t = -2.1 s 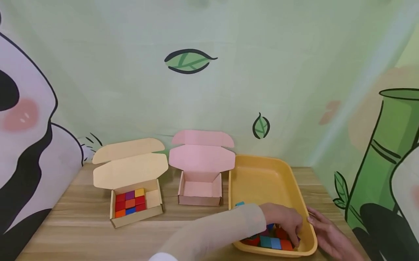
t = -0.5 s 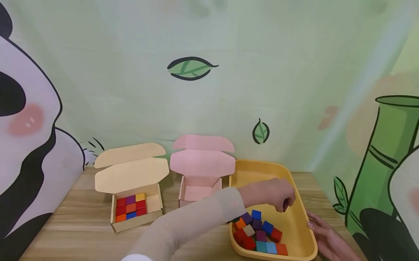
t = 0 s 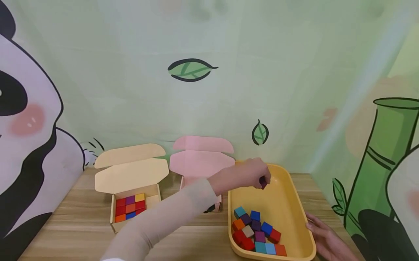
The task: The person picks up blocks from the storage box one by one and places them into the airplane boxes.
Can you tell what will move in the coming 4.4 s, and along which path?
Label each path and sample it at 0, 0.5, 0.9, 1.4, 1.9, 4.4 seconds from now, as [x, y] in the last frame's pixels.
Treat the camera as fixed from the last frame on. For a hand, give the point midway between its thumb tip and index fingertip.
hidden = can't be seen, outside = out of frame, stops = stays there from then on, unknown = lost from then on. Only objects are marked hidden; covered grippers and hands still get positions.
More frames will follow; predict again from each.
purple block: [263, 181] [201, 175] [162, 181] [153, 189] [153, 194] [149, 198]
left hand: [257, 182] [198, 175] [163, 181] [155, 187] [153, 190] [270, 232]

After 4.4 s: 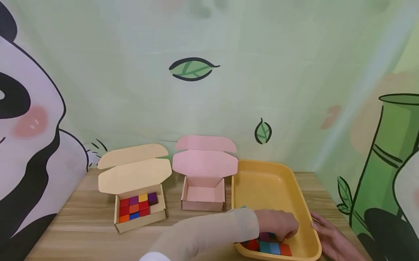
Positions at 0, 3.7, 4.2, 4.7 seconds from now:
left hand: [274, 231] [162, 196] unknown

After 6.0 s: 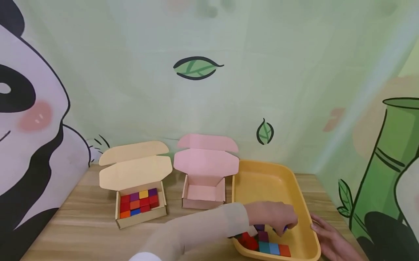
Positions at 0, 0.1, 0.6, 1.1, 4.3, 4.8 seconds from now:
blue block: [286, 228] [290, 225] [276, 204] [206, 183] hidden [155, 206]
left hand: [276, 222] [280, 219] [268, 200] [204, 181] [230, 194] [256, 207]

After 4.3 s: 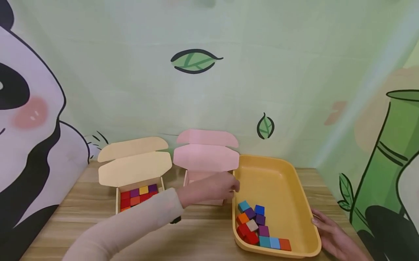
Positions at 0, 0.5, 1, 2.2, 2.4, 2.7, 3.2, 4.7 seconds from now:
blue block: [260, 210] [260, 210] [259, 211] [255, 199] [250, 191] [235, 184] [199, 178] [190, 192]
left hand: [230, 190] [256, 202] [256, 206] [254, 193] [250, 186] [234, 178] [203, 174] [223, 179]

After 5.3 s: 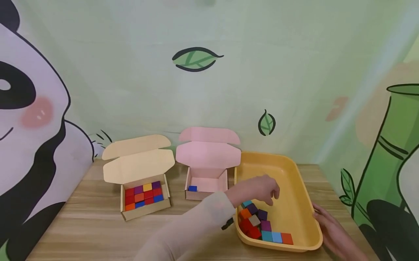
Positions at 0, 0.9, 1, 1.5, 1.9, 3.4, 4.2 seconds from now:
orange-red block: [287, 239] [286, 236] [285, 234] [280, 226] [284, 208] [196, 178] [193, 183]
left hand: [268, 196] [282, 227] unknown

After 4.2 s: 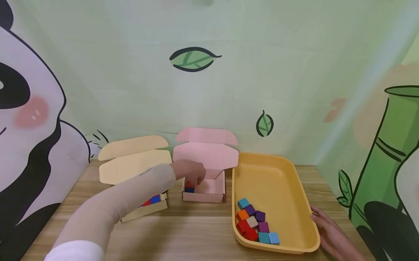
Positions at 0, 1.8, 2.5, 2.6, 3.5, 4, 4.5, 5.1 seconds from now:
teal block: [244, 204] hidden hidden [260, 183] [198, 172] hidden hidden hidden
left hand: [195, 179] [254, 197] [257, 186] [254, 179] [198, 172] [195, 175] [195, 174] [200, 177]

